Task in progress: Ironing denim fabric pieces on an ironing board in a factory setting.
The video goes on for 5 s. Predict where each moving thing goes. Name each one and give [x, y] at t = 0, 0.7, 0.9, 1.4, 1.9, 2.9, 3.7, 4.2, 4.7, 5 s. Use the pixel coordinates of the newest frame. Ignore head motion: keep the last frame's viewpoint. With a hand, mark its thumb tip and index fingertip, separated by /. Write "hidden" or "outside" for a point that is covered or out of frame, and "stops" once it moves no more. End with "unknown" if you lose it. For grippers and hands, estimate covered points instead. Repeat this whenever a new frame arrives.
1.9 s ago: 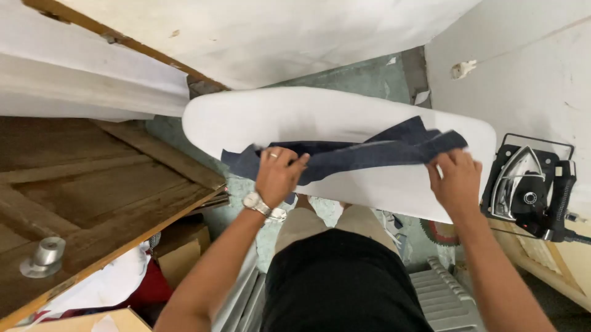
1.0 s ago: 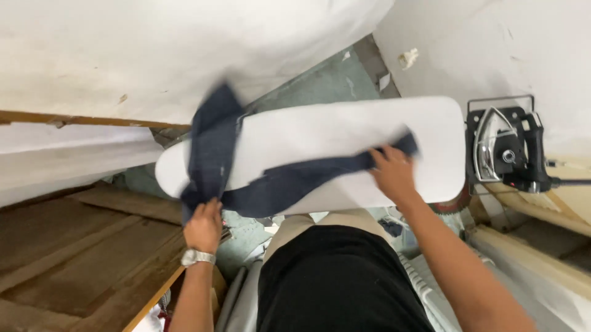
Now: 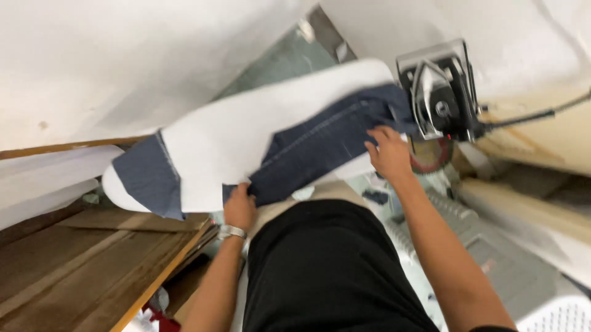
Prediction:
dark blue denim panel: [319, 148] [299, 147] [296, 151] [284, 157] [319, 208] [277, 155] [265, 153] [251, 161] [264, 159] [268, 160]
left hand: [256, 197]/[247, 185] [315, 157]/[312, 135] [320, 150]/[320, 131] [314, 153]/[311, 142] [238, 229]/[230, 241] [229, 198]/[198, 177] [228, 199]/[199, 177] [307, 179]/[300, 147] [358, 165]/[352, 122] [350, 147]/[334, 116]
right hand: [367, 143]/[369, 133] [364, 134]/[361, 122] [373, 133]/[374, 124] [375, 136]/[376, 131] [421, 168]/[401, 157] [361, 161]/[359, 129] [352, 160]/[352, 125] [355, 247]/[359, 255] [390, 244]/[389, 236] [380, 162]/[379, 150]

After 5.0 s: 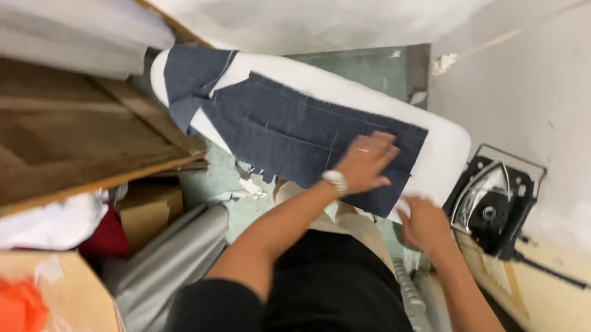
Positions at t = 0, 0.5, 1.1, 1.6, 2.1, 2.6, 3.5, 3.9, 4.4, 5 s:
dark blue denim panel: [309, 141] [351, 150] [352, 149] [292, 126] stops
chrome steam iron with black handle: [488, 207] [488, 207] [488, 207] [488, 207] [488, 207] [492, 207] [433, 177] [423, 172] [404, 166] [406, 170]
left hand: [385, 182]/[394, 147] [231, 116]/[219, 104] [245, 117]/[232, 111] [199, 107]/[187, 91] [316, 154]/[310, 119] [389, 187]/[414, 149] [383, 185]/[405, 142] [368, 169]/[370, 128] [360, 172]/[373, 136] [340, 167]/[349, 127]
right hand: [399, 211]/[405, 202] [416, 194]/[436, 160] [407, 190]/[428, 161] [366, 179]/[392, 151] [438, 188]/[472, 165] [515, 193]/[519, 200] [411, 189]/[434, 186] [400, 188]/[427, 181] [384, 183]/[412, 175] [388, 187]/[412, 179]

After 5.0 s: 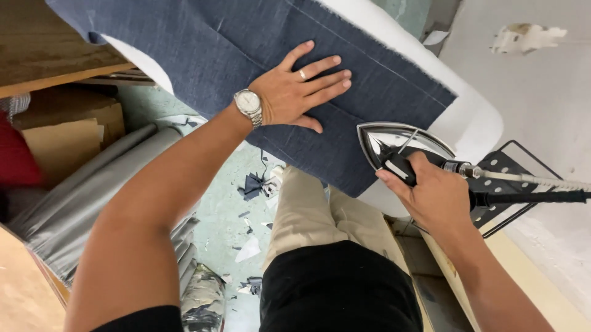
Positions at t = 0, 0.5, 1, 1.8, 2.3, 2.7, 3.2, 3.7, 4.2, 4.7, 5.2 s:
chrome steam iron with black handle: [408, 157] [457, 217] [429, 175] [406, 153] [385, 138] [369, 123] [348, 111] [321, 90] [296, 80] [274, 62] [238, 36]
left hand: [324, 134]/[350, 82] [386, 170]/[436, 143] [380, 168]/[422, 132] [346, 139]/[370, 103] [316, 114]/[333, 71] [293, 103]/[307, 56] [271, 94]/[275, 36] [248, 79]/[261, 23] [222, 73]/[236, 19] [209, 80]/[226, 1] [129, 3]/outside
right hand: [380, 175]/[410, 167] [448, 226]/[467, 224] [400, 193]/[432, 192] [370, 175]/[409, 172] [347, 163]/[391, 161] [332, 156]/[374, 147] [309, 140]/[352, 131] [284, 124]/[330, 117] [259, 117]/[306, 107] [236, 95]/[284, 85] [190, 57]/[250, 51]

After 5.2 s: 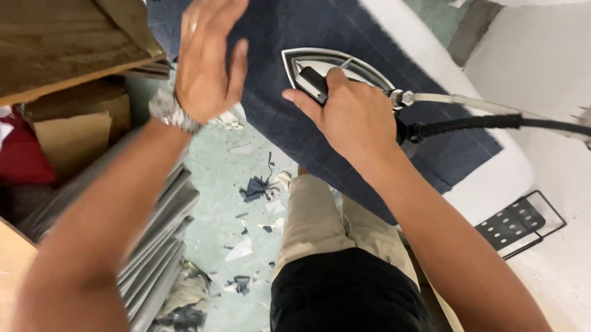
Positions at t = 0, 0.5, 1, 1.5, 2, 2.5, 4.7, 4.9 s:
chrome steam iron with black handle: [337, 85] [408, 162] [380, 134] [359, 103] [346, 93] [372, 119] [446, 188] [462, 209]
left hand: [252, 49]/[255, 11] [317, 119]/[310, 75] [306, 103]/[333, 69] [298, 115]/[331, 55] [268, 124]/[235, 65] [299, 112]/[302, 84] unknown
right hand: [291, 100]/[341, 97] [386, 179]/[420, 177] [349, 158]/[389, 154] [319, 126]/[363, 116] [304, 107]/[345, 97] [330, 129]/[369, 123] [423, 203]/[450, 196] [441, 226]/[469, 221]

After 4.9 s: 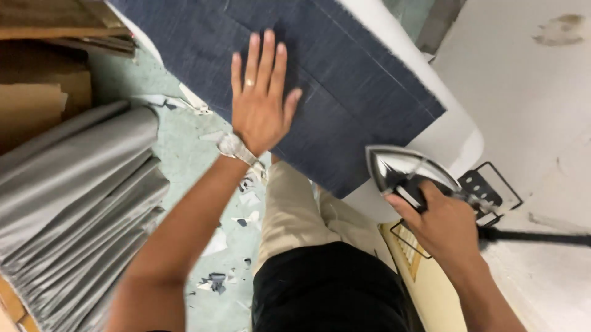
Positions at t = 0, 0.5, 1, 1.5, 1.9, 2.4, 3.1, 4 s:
chrome steam iron with black handle: [413, 181] [373, 134] [325, 89] [291, 60] [259, 24] [332, 94] [420, 178] [420, 185]
left hand: [300, 82]/[286, 40] [296, 55]/[279, 9] [244, 34]/[254, 7] [223, 60]/outside outside [240, 51]/[229, 12] [263, 33]/[232, 6] [366, 162]/[398, 132]
right hand: [390, 198]/[421, 195] [342, 156]/[378, 147] [286, 117]/[333, 107] [252, 93]/[301, 83] [212, 50]/[269, 46] [287, 108]/[331, 104] [399, 184]/[424, 188] [400, 206]/[426, 199]

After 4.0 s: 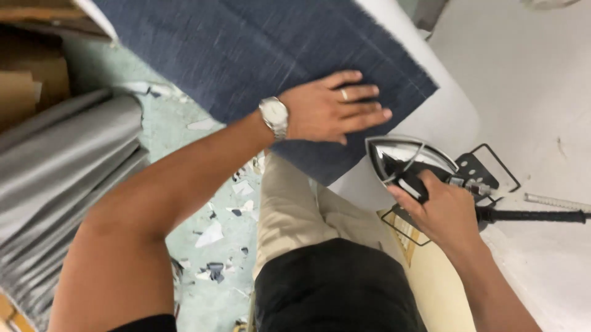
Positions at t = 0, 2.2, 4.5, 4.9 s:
chrome steam iron with black handle: [413, 171] [281, 39] [404, 120] [376, 126]
left hand: [354, 147]/[387, 113] outside outside [260, 29]/outside
right hand: [391, 193]/[419, 185] [233, 76]/[293, 70] [378, 127]/[408, 131] [349, 153]/[385, 142]

